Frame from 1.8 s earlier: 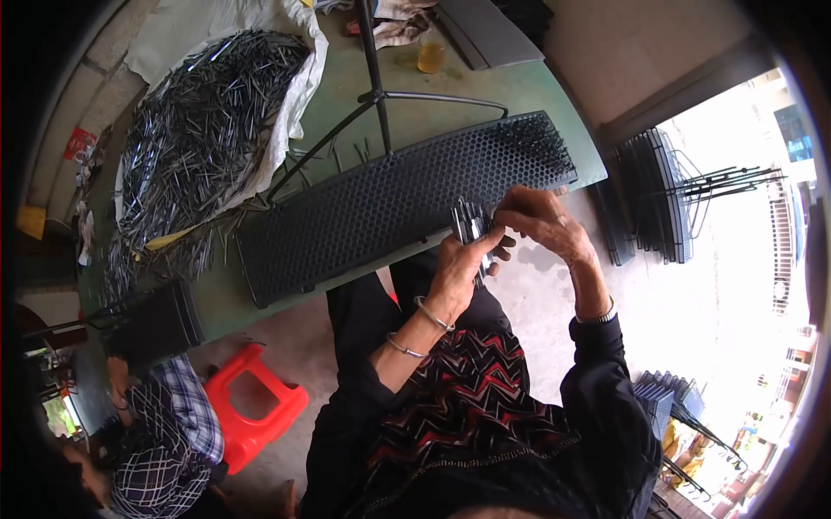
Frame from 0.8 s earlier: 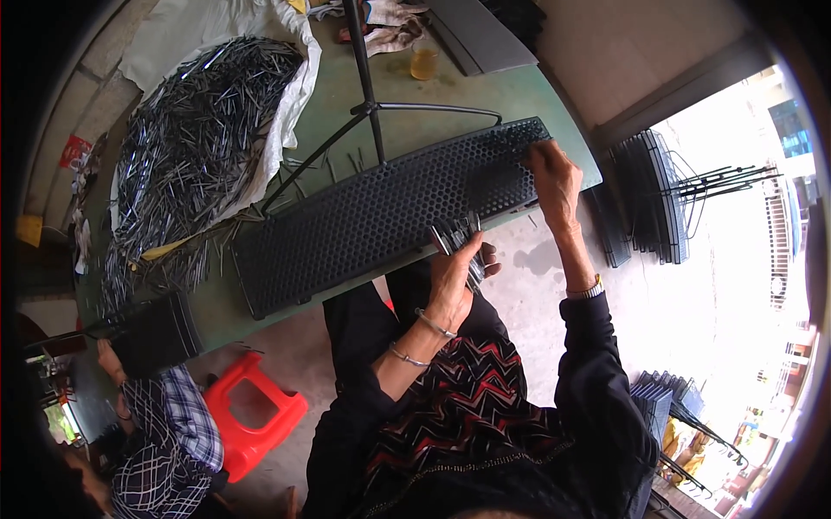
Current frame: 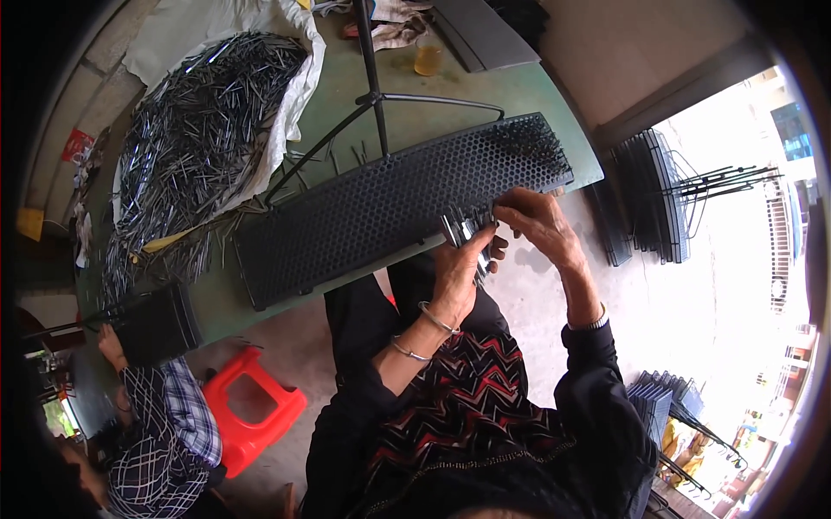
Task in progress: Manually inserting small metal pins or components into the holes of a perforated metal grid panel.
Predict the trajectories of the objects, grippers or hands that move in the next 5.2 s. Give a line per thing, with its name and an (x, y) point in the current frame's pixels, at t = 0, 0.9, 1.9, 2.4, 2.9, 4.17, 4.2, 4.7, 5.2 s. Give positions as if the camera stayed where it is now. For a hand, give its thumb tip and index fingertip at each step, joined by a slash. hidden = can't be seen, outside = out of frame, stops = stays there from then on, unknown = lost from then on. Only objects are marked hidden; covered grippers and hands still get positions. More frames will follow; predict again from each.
left hand: (492, 227)/(491, 224) (487, 230)/(490, 227) (496, 230)/(495, 228) (496, 233)/(495, 227) (496, 230)/(496, 229) (507, 231)/(505, 234) (507, 231)/(505, 234) (508, 236)/(509, 235) (494, 227)/(494, 226)
right hand: (500, 211)/(497, 208) (553, 151)/(555, 150) (527, 174)/(527, 163) (527, 196)/(528, 196) (553, 156)/(555, 153) (559, 162)/(558, 160) (557, 162)/(557, 159) (515, 218)/(513, 218) (576, 168)/(575, 167)

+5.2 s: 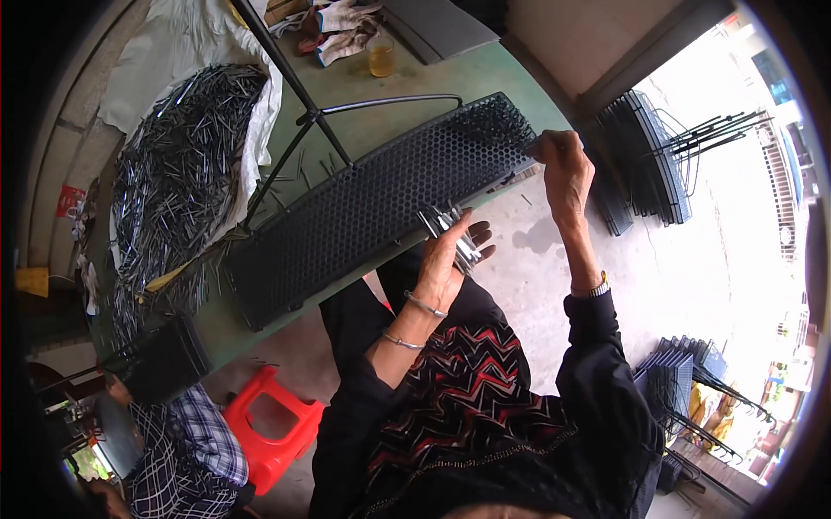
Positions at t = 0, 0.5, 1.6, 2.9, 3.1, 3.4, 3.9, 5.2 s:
left hand: (468, 215)/(469, 214) (467, 217)/(468, 216) (480, 222)/(482, 216) (470, 217)/(472, 216) (471, 219)/(476, 219) (471, 217)/(477, 220) (475, 214)/(480, 219) (480, 217)/(486, 219)
right hand: (545, 140)/(544, 139) (534, 141)/(534, 138) (488, 210)/(484, 205) (532, 139)/(531, 136) (530, 141)/(530, 139) (523, 141)/(522, 136) (514, 145)/(514, 137) (493, 203)/(489, 202)

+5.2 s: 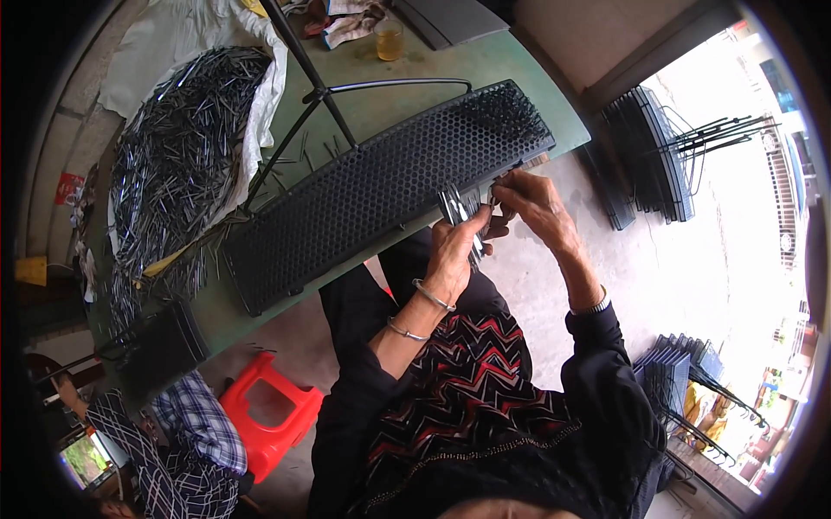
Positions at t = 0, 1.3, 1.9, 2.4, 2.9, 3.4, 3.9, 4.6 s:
bunch of metal pins: (461, 215) (461, 210) (453, 189) (435, 188) (432, 176) (447, 196) (450, 199) (428, 220)
left hand: (487, 204)/(493, 206) (481, 197)/(484, 200) (466, 177)/(473, 188) (452, 167)/(461, 177) (451, 163)/(466, 163) (470, 190)/(474, 182) (468, 195)/(476, 200) (450, 209)/(454, 205)
right hand: (501, 190)/(496, 190) (550, 130)/(549, 127) (535, 116)/(536, 111) (505, 123)/(497, 114) (415, 171)/(415, 164) (472, 169)/(468, 171) (482, 166)/(480, 166) (547, 153)/(541, 151)

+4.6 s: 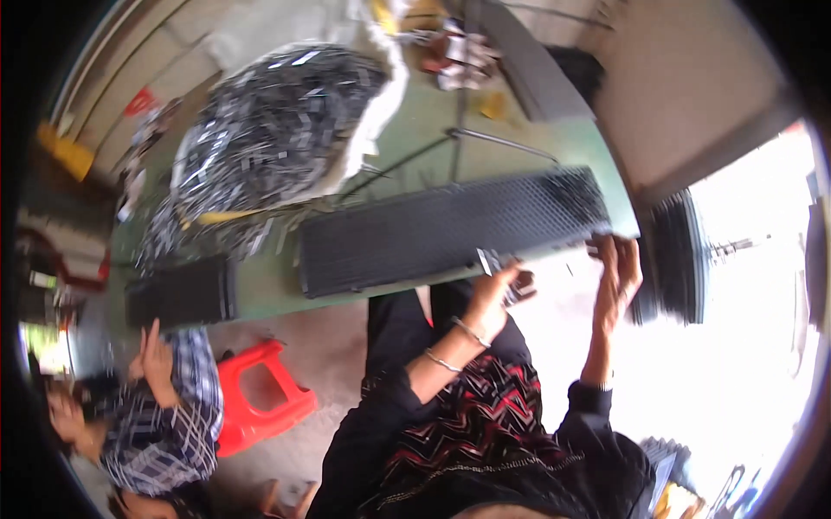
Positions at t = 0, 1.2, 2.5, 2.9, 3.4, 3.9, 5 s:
bunch of metal pins: (496, 269) (505, 279) (501, 266) (491, 263) (480, 262) stops
right hand: (611, 240)/(606, 237) (614, 229)/(615, 226) (530, 255)/(530, 256) (525, 243)/(524, 246) (519, 241)/(518, 243) (516, 243)/(516, 247) (520, 251)/(519, 247)

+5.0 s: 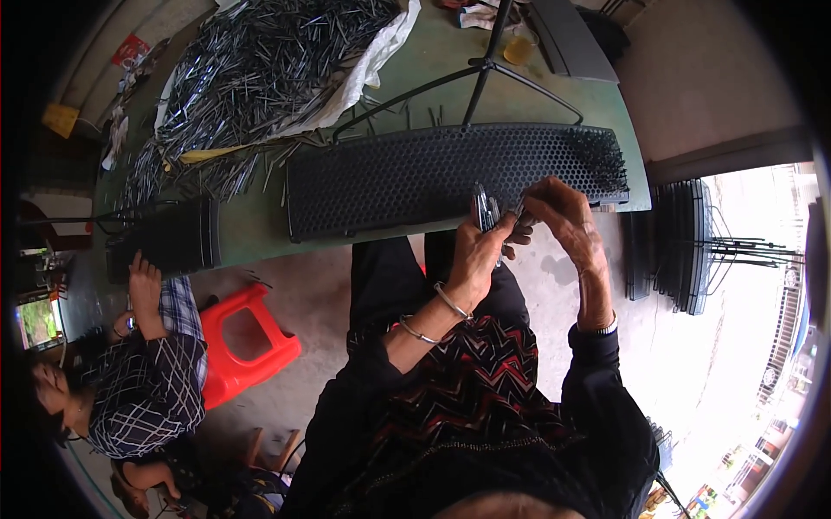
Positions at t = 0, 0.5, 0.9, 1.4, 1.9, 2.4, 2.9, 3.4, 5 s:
bunch of metal pins: (487, 215) (488, 216) (479, 217) (511, 229) (511, 224) (511, 220) (510, 222) (510, 223) (508, 209)
small cluster of metal pins: (518, 209) (520, 214) (558, 186) hidden hidden hidden hidden hidden hidden
left hand: (515, 213)/(522, 217) (513, 216)/(519, 220) (509, 210)/(510, 209) (533, 220)/(540, 220) (531, 215)/(538, 219) (532, 217)/(539, 214) (530, 216)/(538, 217) (529, 216)/(535, 219) (533, 208)/(538, 211)
right hand: (530, 203)/(528, 199) (534, 205)/(532, 203) (580, 178)/(578, 177) (594, 133)/(598, 132) (587, 133)/(592, 134) (588, 132)/(593, 129) (588, 130)/(592, 128) (588, 132)/(591, 129) (545, 191)/(546, 180)

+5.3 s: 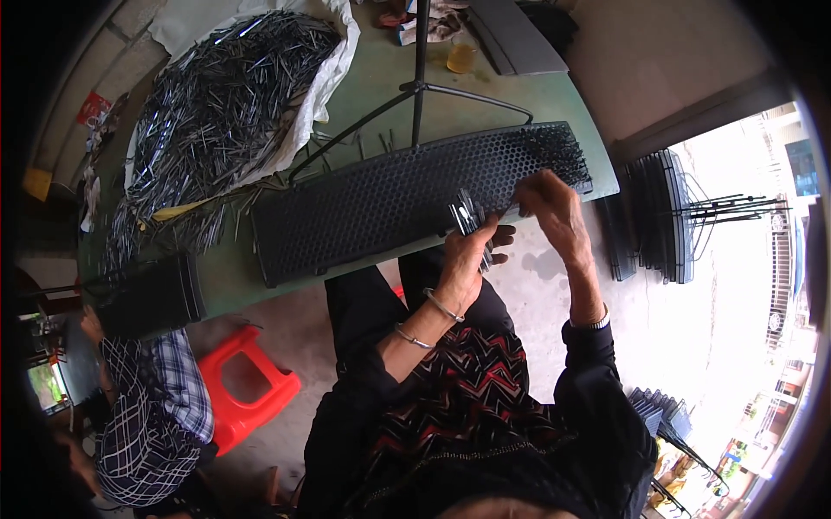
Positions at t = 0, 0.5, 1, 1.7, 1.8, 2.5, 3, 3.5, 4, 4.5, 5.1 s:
right hand: (519, 197)/(518, 195) (539, 140)/(543, 138) (509, 214)/(506, 210) (552, 146)/(551, 144) (544, 150)/(544, 146) (511, 215)/(512, 218) (513, 213)/(512, 213) (563, 159)/(564, 157) (550, 149)/(552, 148) (542, 162)/(546, 157) (513, 215)/(516, 218)

